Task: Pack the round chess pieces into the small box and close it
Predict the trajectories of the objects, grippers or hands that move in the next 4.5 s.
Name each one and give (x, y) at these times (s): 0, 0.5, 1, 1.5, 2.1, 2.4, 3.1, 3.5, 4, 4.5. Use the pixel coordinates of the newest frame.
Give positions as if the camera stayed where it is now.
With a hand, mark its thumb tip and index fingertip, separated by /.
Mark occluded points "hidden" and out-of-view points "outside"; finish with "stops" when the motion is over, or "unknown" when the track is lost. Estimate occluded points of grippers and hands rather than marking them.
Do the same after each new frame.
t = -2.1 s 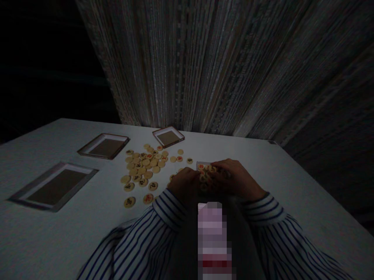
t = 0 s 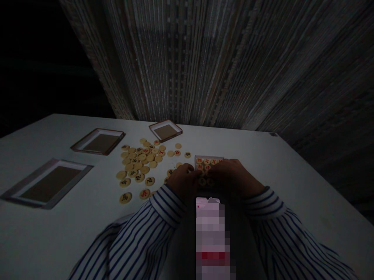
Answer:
left hand: (195, 177)/(201, 172) (196, 177)/(201, 173) (195, 178)/(201, 173) (197, 177)/(201, 173) (195, 176)/(201, 171) (195, 170)/(198, 167) (196, 170)/(196, 171) (192, 168)/(195, 164) (191, 168)/(194, 160) (192, 167)/(194, 160)
right hand: (213, 176)/(210, 176) (212, 176)/(209, 175) (214, 176)/(210, 176) (213, 177)/(210, 176) (214, 173)/(212, 172) (221, 162)/(218, 162) (226, 158)/(220, 154) (231, 158)/(224, 151) (231, 157)/(224, 152) (238, 157)/(230, 151)

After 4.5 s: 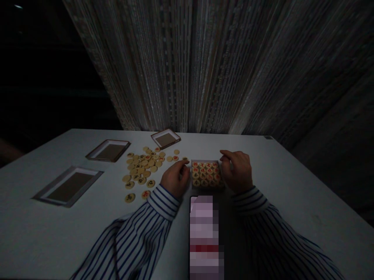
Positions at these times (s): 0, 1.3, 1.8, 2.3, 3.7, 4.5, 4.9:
round wooden chess piece with black character: (130, 198) (130, 198) (130, 198) (130, 198) (130, 198) (128, 192) (126, 188)
left hand: (187, 170)/(189, 163) (205, 190)/(201, 191) (182, 186)/(184, 186) (115, 142)/(118, 145) (127, 202)/(134, 191) (127, 196)/(132, 189) (123, 192)/(129, 183)
right hand: (225, 159)/(218, 154) (217, 162)/(214, 158) (213, 163)/(210, 160) (210, 165)/(208, 161) (150, 189)/(147, 184) (152, 187)/(147, 183) (153, 187)/(149, 183)

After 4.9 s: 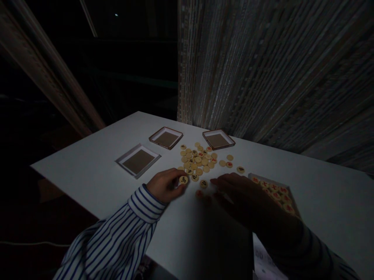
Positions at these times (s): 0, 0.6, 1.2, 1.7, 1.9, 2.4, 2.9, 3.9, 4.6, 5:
round wooden chess piece with black character: (183, 180) (184, 179) (194, 182) (219, 178) (229, 176) (257, 174) (263, 173) hidden hidden hidden
left hand: (184, 185)/(187, 177) (185, 184)/(187, 175) (195, 187)/(196, 177) (224, 186)/(220, 173) (236, 184)/(228, 171) (269, 184)/(256, 170) (275, 181)/(259, 170) (279, 194)/(272, 188) (284, 200)/(280, 195) (281, 201)/(280, 199)
right hand: (218, 194)/(212, 187) (233, 200)/(225, 192) (264, 203)/(256, 195) (284, 200)/(271, 195) (287, 200)/(274, 193) (297, 198)/(284, 190) (303, 199)/(287, 191) (302, 208)/(289, 202) (286, 211)/(285, 198) (282, 212)/(283, 199)

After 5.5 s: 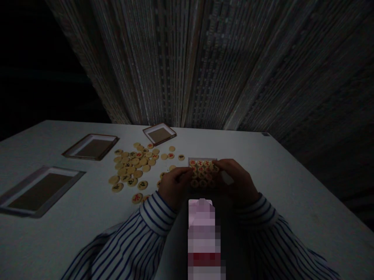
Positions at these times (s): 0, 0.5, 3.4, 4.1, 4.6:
right hand: (215, 174)/(211, 164) (216, 174)/(214, 166) (215, 178)/(210, 178) stops

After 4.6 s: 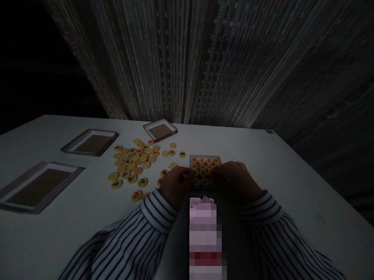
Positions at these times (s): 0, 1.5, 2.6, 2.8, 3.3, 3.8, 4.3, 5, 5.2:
right hand: (216, 176)/(211, 176) (217, 176)/(213, 177) (217, 184)/(215, 179) (216, 184)/(215, 179) (216, 184)/(215, 177) (207, 184)/(206, 177) (207, 184)/(205, 177) (207, 184)/(206, 177) (211, 183)/(210, 176)

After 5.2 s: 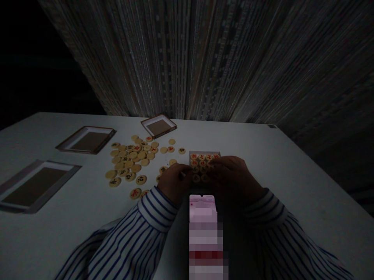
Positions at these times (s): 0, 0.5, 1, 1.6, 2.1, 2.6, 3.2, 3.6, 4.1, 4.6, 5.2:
left hand: (190, 173)/(192, 170) (194, 177)/(194, 174) (195, 179)/(196, 175) (194, 180)/(197, 176) (195, 180)/(197, 174) (184, 161)/(183, 168) (178, 159)/(178, 159) (164, 158)/(166, 161) (145, 156)/(147, 159) (91, 181)/(97, 179) (98, 184)/(102, 183)
right hand: (211, 180)/(210, 172) (226, 172)/(224, 168) (226, 181)/(223, 174) (226, 182)/(221, 173) (226, 182)/(221, 174) (234, 162)/(232, 164) (232, 160)/(224, 156) (238, 158)/(228, 155) (243, 156)/(235, 154) (243, 156)/(237, 152) (238, 158)/(235, 153)

